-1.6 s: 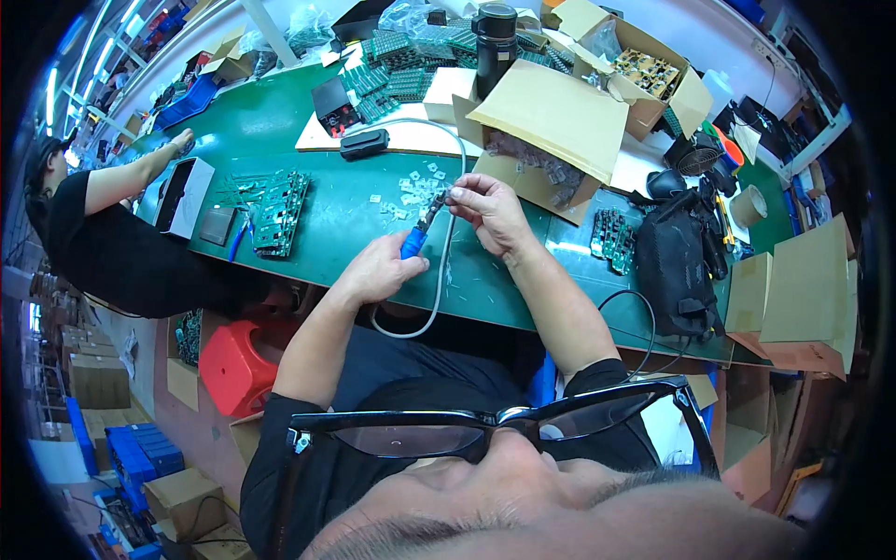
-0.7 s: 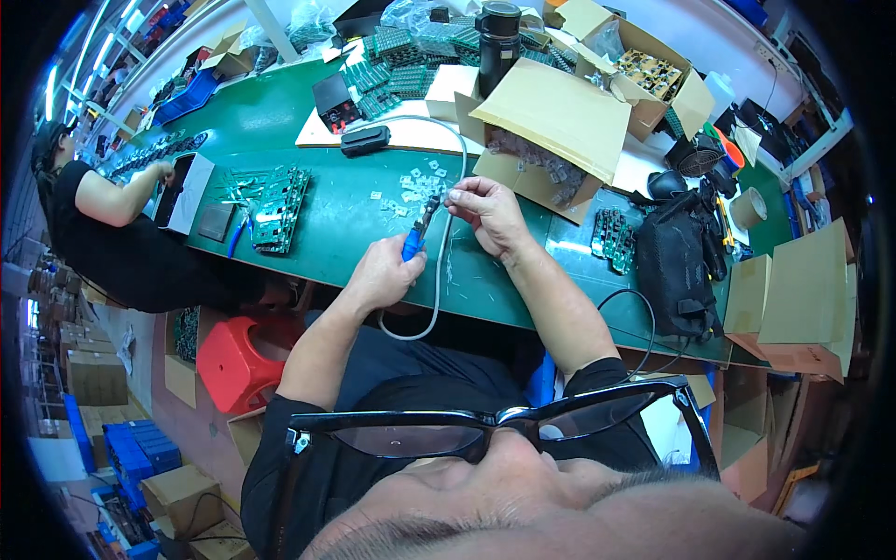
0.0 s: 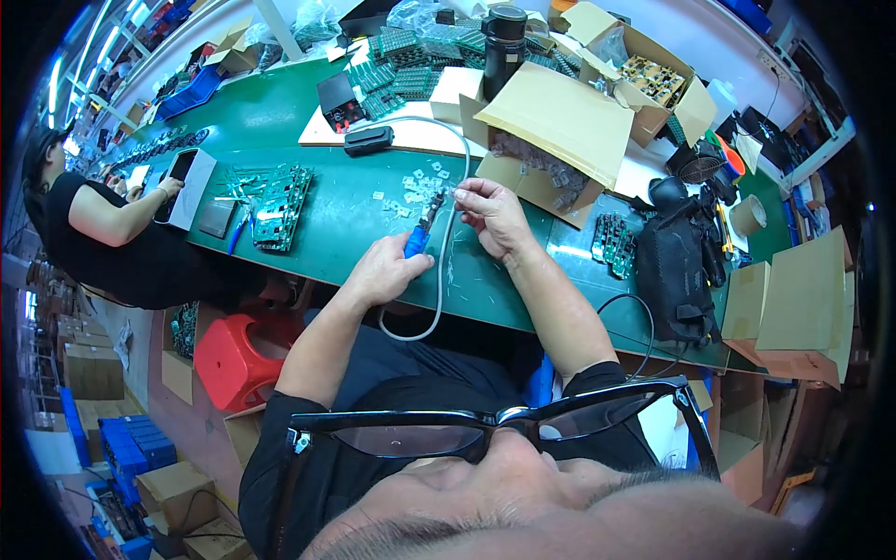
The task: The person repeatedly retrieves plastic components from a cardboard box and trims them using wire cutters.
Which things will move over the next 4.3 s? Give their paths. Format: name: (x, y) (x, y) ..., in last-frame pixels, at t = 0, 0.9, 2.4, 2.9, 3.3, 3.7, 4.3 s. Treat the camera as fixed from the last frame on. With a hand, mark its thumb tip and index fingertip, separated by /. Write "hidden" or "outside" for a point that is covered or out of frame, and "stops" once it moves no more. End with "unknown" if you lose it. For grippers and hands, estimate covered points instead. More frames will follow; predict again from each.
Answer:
blue-handled wire cutters: (420, 234) (396, 230) (416, 233) (417, 236) (418, 236) (412, 237) (419, 238)
left hand: (428, 261)/(412, 262) (388, 242)/(423, 232) (422, 260)/(409, 260) (423, 261)/(408, 266) (423, 257)/(414, 257) (421, 255)/(422, 256) (422, 262)/(408, 263)
right hand: (458, 194)/(461, 189) (525, 174)/(525, 166) (461, 189)/(458, 186) (458, 192)/(459, 186) stops

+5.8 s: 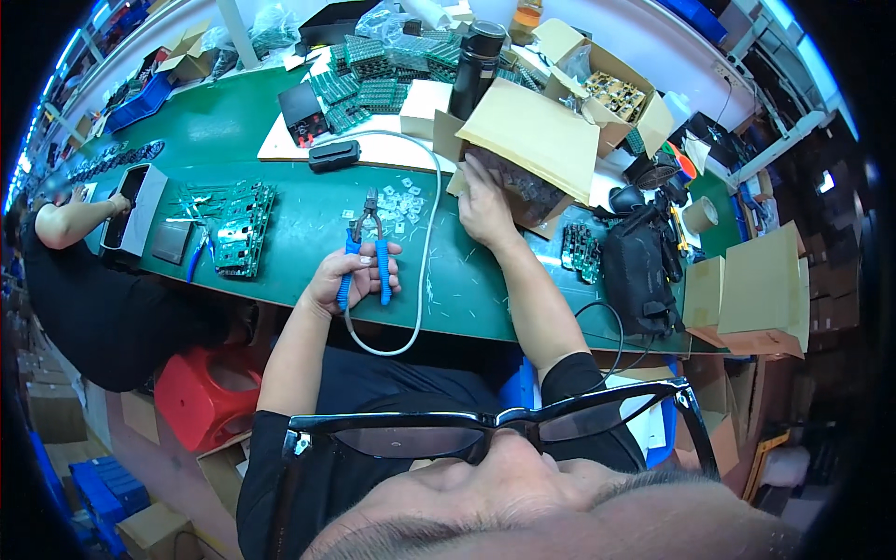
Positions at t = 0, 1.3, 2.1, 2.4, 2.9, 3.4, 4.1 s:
blue-handled wire cutters: (368, 245) (365, 240) (362, 240) (363, 241) (363, 241) (362, 242) (389, 251)
small clear plastic component: hidden hidden hidden hidden (462, 189) (449, 196) (439, 205)
left hand: (365, 259)/(396, 247) (358, 253)/(393, 244) (355, 252)/(391, 242) (356, 253)/(392, 243) (357, 254)/(393, 243) (356, 254)/(392, 244) (395, 275)/(404, 259)
right hand: (468, 192)/(463, 166) (497, 187)/(498, 160) (501, 181)/(508, 156) (492, 180)/(492, 159) (470, 181)/(459, 181) (458, 186)/(449, 186) (446, 206)/(440, 191)

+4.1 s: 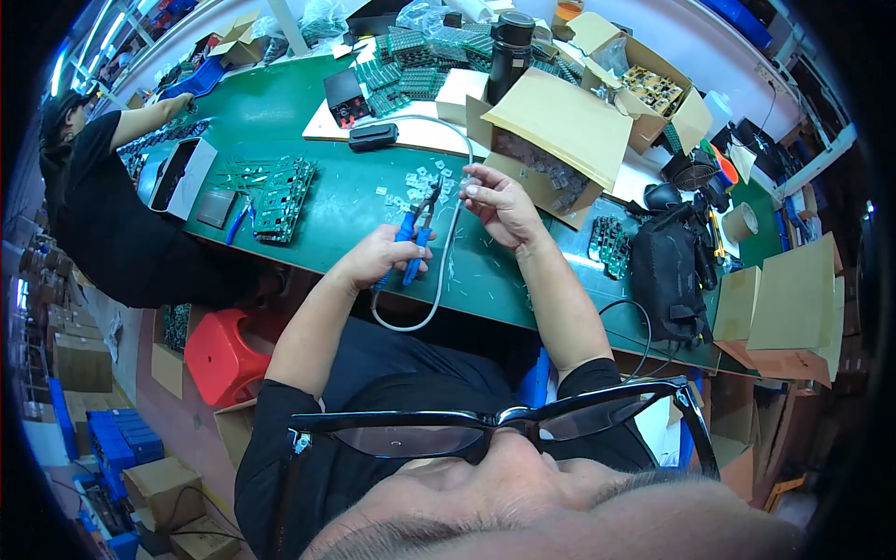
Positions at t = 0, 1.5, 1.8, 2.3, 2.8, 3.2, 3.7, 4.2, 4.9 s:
blue-handled wire cutters: (416, 228) (423, 230) (423, 230) (417, 229) (397, 220) (402, 223) (401, 223) (397, 224) (415, 231)
small clear plastic component: hidden hidden hidden hidden hidden hidden hidden (495, 174) (455, 186)
left hand: (418, 251)/(431, 238) (428, 252)/(424, 252) (428, 250)/(422, 253) (424, 252)/(424, 244) (388, 232)/(425, 222) (395, 238)/(430, 229) (393, 236)/(429, 227) (394, 232)/(430, 224) (424, 257)/(427, 248)
right hand: (472, 187)/(467, 173) (459, 194)/(460, 188) (459, 193)/(460, 187) (460, 193)/(462, 188) (504, 179)/(499, 165) (530, 181)/(530, 160) (519, 176)/(519, 169) (493, 175)/(494, 171) (466, 187)/(461, 176)

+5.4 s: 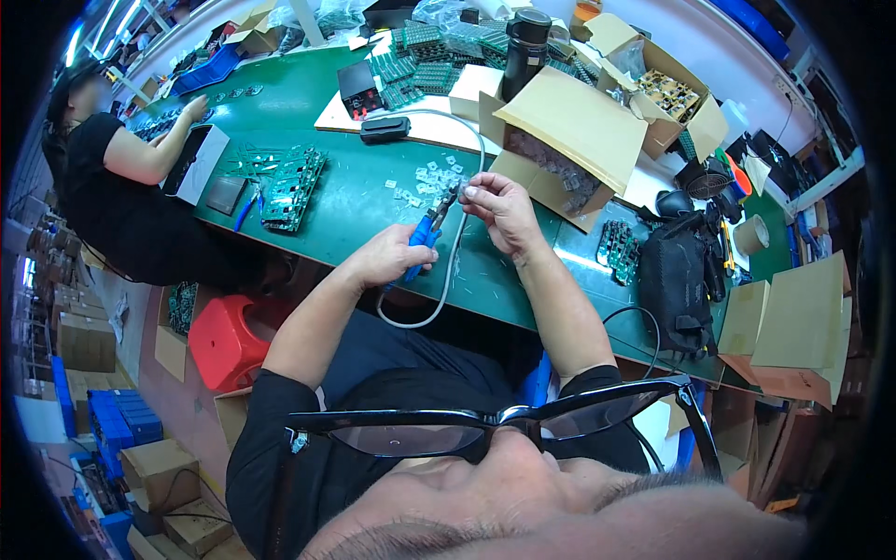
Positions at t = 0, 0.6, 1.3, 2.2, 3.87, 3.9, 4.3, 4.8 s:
blue-handled wire cutters: (427, 230) (429, 226) (424, 223) (412, 212) (415, 215) (414, 215) (421, 218) (416, 224)
left hand: (433, 256)/(435, 247) (432, 256)/(416, 256) (431, 246)/(428, 251) (405, 224)/(445, 221) (411, 223)/(447, 224) (407, 224)/(444, 224) (416, 231)/(447, 230) (421, 252)/(418, 251)
right hand: (470, 189)/(471, 182) (469, 191)/(471, 185) (471, 189)/(472, 185) (479, 191)/(478, 165) (478, 181)/(474, 173) (476, 182)/(473, 173) (472, 182)/(472, 175) (463, 189)/(462, 179)

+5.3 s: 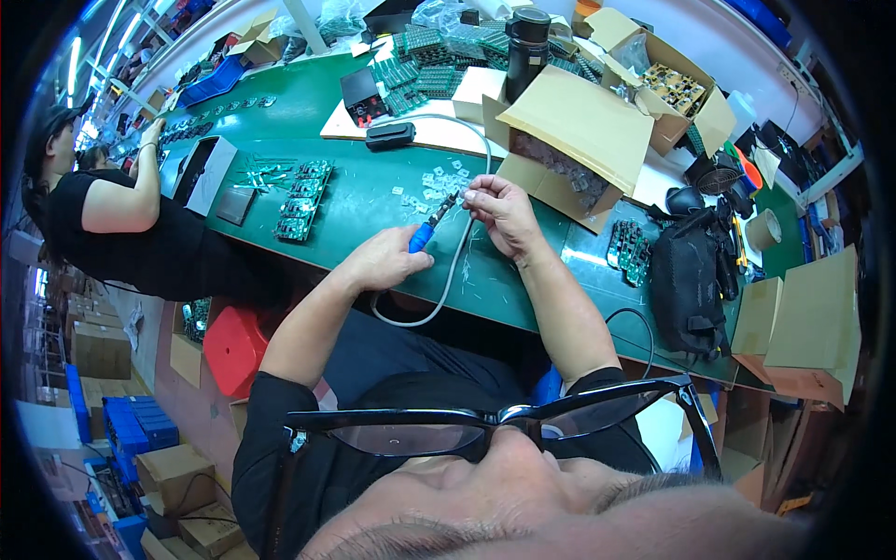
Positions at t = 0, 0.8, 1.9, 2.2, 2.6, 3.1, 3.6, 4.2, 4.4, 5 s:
small clear plastic component: hidden hidden hidden hidden hidden hidden (497, 173) (473, 186) (468, 186) (462, 196)
left hand: (429, 260)/(414, 255) (425, 250)/(411, 252) (402, 235)/(444, 232) (404, 236)/(446, 233) (404, 239)/(444, 235) (404, 237)/(444, 234) (403, 235)/(444, 233) (414, 237)/(442, 234) (429, 245)/(441, 239) (430, 259)/(414, 255)
right hand: (469, 194)/(470, 186) (465, 198)/(468, 191) (471, 193)/(473, 182) (539, 174)/(544, 156) (546, 179)/(548, 165) (559, 173)/(561, 159) (501, 175)/(496, 168) (481, 184)/(479, 172) (476, 187)/(477, 167) (467, 195)/(474, 184)

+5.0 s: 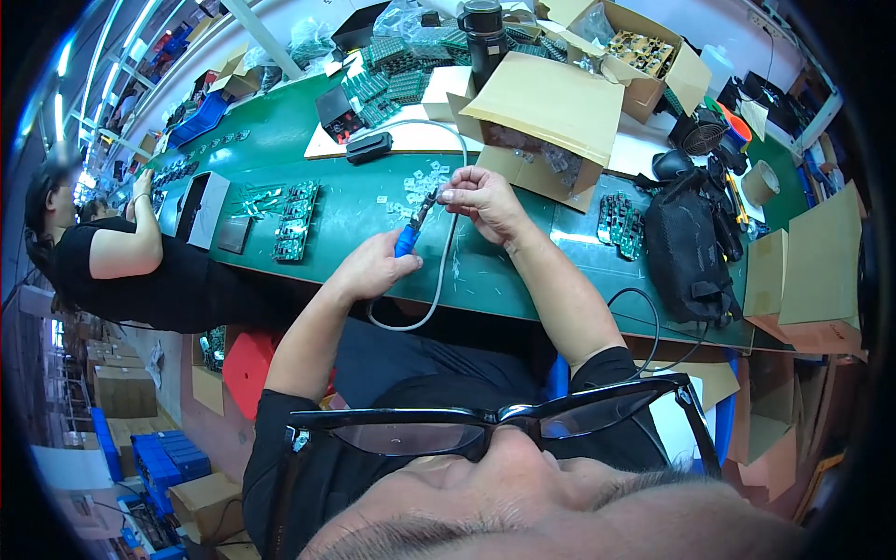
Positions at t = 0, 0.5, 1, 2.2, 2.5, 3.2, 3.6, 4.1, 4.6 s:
small clear plastic component: hidden hidden hidden hidden hidden (465, 171) (456, 179) (449, 187) (448, 189)
left hand: (419, 260)/(404, 259) (411, 257)/(396, 255) (407, 253)/(408, 244) (396, 243)/(437, 233) (395, 243)/(435, 233) (393, 243)/(434, 233) (397, 242)/(432, 232) (423, 261)/(426, 255) (423, 260)/(421, 260)
right hand: (446, 193)/(452, 181) (443, 200)/(453, 187) (446, 195)/(455, 185) (524, 157)/(524, 146) (523, 159)/(518, 147) (472, 169)/(464, 160) (461, 184)/(461, 169) (453, 194)/(456, 181) (449, 197)/(451, 186)

